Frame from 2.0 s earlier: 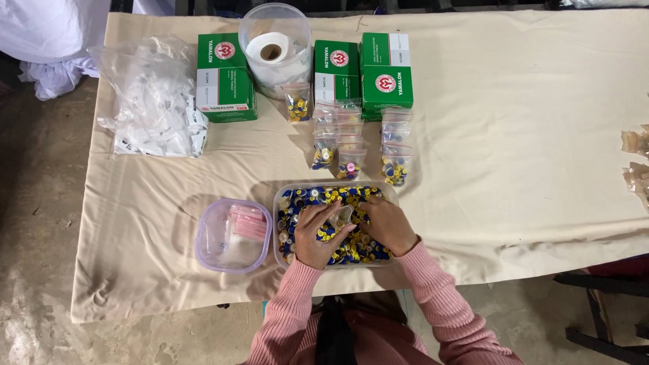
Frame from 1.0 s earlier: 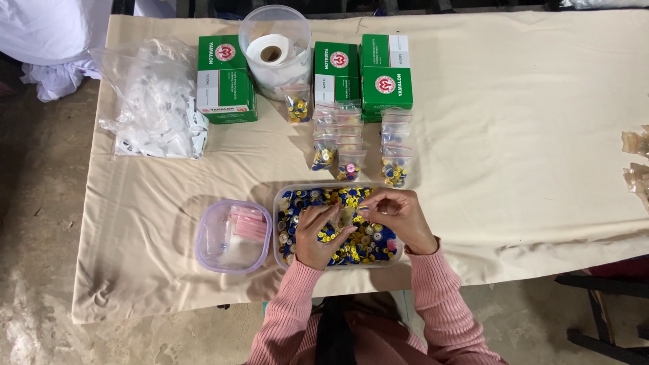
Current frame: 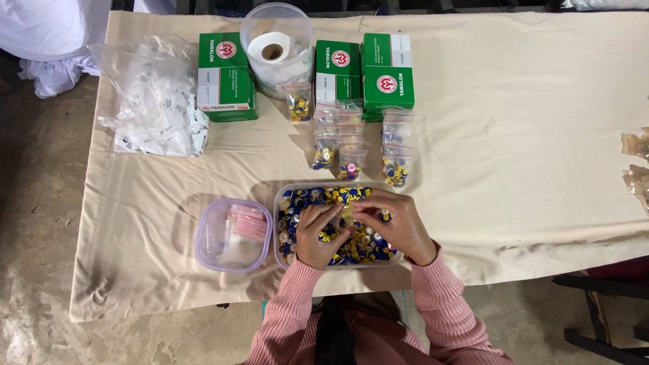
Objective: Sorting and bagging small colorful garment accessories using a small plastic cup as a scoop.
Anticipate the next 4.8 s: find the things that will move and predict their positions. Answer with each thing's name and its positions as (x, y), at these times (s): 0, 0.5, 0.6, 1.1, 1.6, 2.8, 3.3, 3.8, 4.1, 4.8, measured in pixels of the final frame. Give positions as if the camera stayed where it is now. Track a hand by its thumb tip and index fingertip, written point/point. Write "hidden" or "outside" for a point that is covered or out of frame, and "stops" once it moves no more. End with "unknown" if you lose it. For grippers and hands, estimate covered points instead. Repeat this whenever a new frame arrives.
right hand: (356, 212)/(349, 204) (368, 213)/(370, 215) (371, 226)/(373, 227) (360, 231)/(365, 233) (354, 211)/(353, 206) (357, 242)/(358, 233) (347, 239)/(351, 237) (370, 209)/(367, 205) (352, 210)/(348, 205) (358, 209)/(349, 206)

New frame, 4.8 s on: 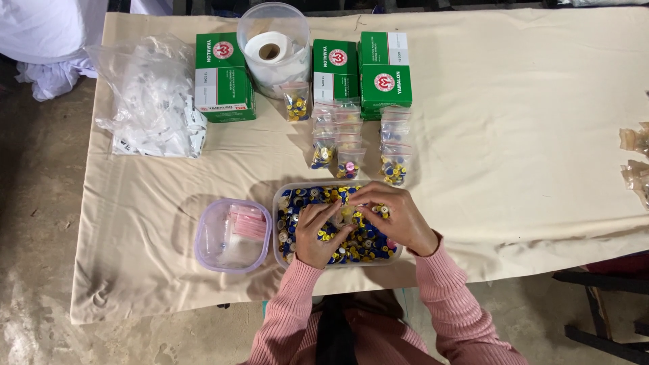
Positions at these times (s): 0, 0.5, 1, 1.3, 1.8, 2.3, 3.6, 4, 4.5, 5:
right hand: (357, 207)/(347, 205) (340, 229)/(351, 228) (361, 211)/(359, 206) (358, 210)/(356, 202) (346, 218)/(341, 212) (351, 214)/(343, 204) (349, 222)/(355, 223) (370, 208)/(368, 202) (357, 217)/(355, 209) (353, 217)/(351, 210)

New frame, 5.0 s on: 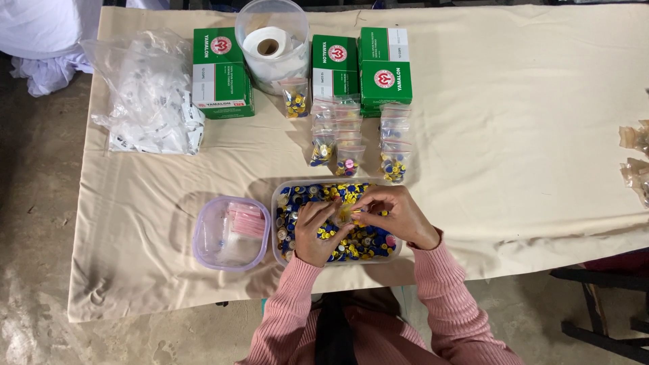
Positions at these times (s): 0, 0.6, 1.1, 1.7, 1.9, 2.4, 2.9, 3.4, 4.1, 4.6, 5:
right hand: (352, 215)/(351, 208) (338, 214)/(337, 205) (349, 208)/(345, 204) (348, 215)/(346, 204) (362, 201)/(358, 196) (345, 224)/(352, 225) (365, 207)/(363, 202) (357, 208)/(354, 209) (352, 212)/(348, 209) (344, 219)/(343, 210) (352, 207)/(346, 204)

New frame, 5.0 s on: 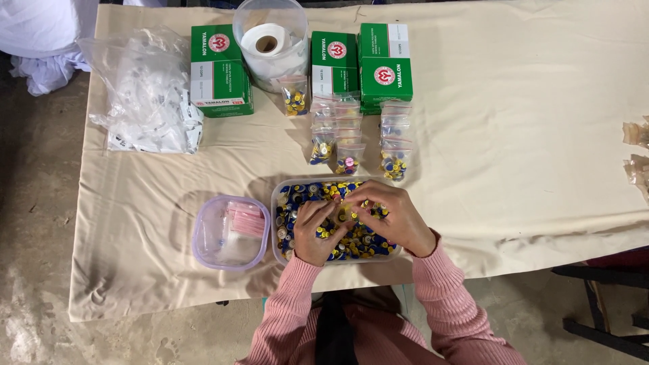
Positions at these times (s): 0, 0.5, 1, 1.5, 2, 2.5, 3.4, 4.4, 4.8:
small clear zip bag: (341, 215) (338, 214) (348, 206) (343, 215) (346, 220) (346, 223) (290, 106) (297, 106) (297, 106)
left hand: (348, 217)/(339, 202) (348, 218)/(333, 196) (344, 216)/(344, 210) (335, 213)/(335, 217) (342, 216)/(338, 218) (340, 223)/(339, 225) (281, 103)/(281, 104) (246, 135)/(244, 123) (222, 231)/(209, 212)
right hand: (352, 207)/(346, 203) (336, 224)/(336, 216) (355, 213)/(346, 203) (342, 217)/(342, 213) (344, 213)/(345, 210) (344, 226)/(347, 220) (382, 211)/(378, 207) (385, 215)/(384, 216) (390, 218)/(388, 222)

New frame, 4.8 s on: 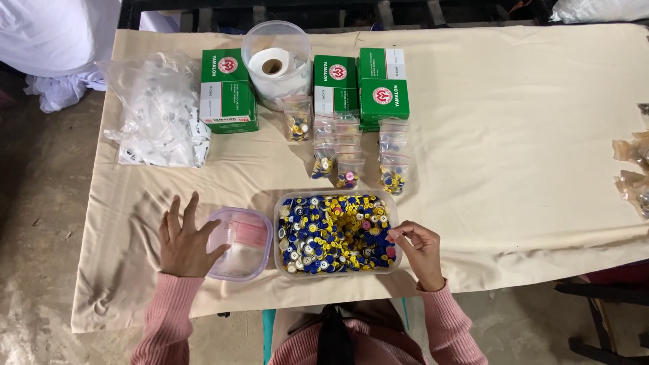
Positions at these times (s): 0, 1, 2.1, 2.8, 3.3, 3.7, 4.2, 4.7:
small clear zip bag: hidden (350, 250) (346, 252) (331, 234) (340, 239) (343, 239) (343, 240) (316, 220)
left hand: (227, 243)/(215, 224) (345, 259)/(340, 245) (347, 253)/(349, 251) (351, 249)/(350, 249) (320, 238)/(324, 235) (352, 253)/(335, 218) (341, 240)/(350, 230) (326, 223)/(310, 205)
right hand: (390, 231)/(388, 235) (354, 238)/(356, 236) (349, 246)/(344, 243) (356, 242)/(347, 234) (354, 250)/(359, 246) (354, 248)/(356, 239) (344, 243)/(352, 240) (348, 236)/(344, 234)

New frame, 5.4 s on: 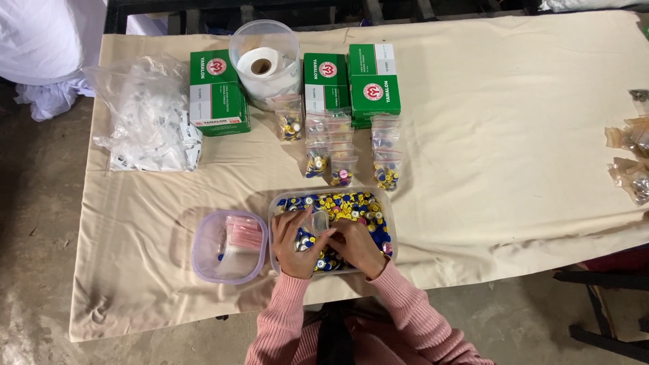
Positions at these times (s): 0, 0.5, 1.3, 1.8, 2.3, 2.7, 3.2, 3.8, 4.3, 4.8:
small clear zip bag: (317, 222) (335, 228) stops
left hand: (332, 225)/(312, 208) (343, 232)/(333, 212) (345, 234)/(327, 210) (345, 234)/(327, 209) (350, 238)/(335, 212) stops
right hand: (326, 237)/(327, 234) (350, 226)/(343, 220) (353, 238)/(353, 231) (349, 235)/(350, 233) (353, 228)/(350, 221) (352, 227)/(348, 221) (349, 227)/(344, 222) (342, 220)/(341, 215) (356, 236)/(355, 227) (347, 234)/(350, 233)

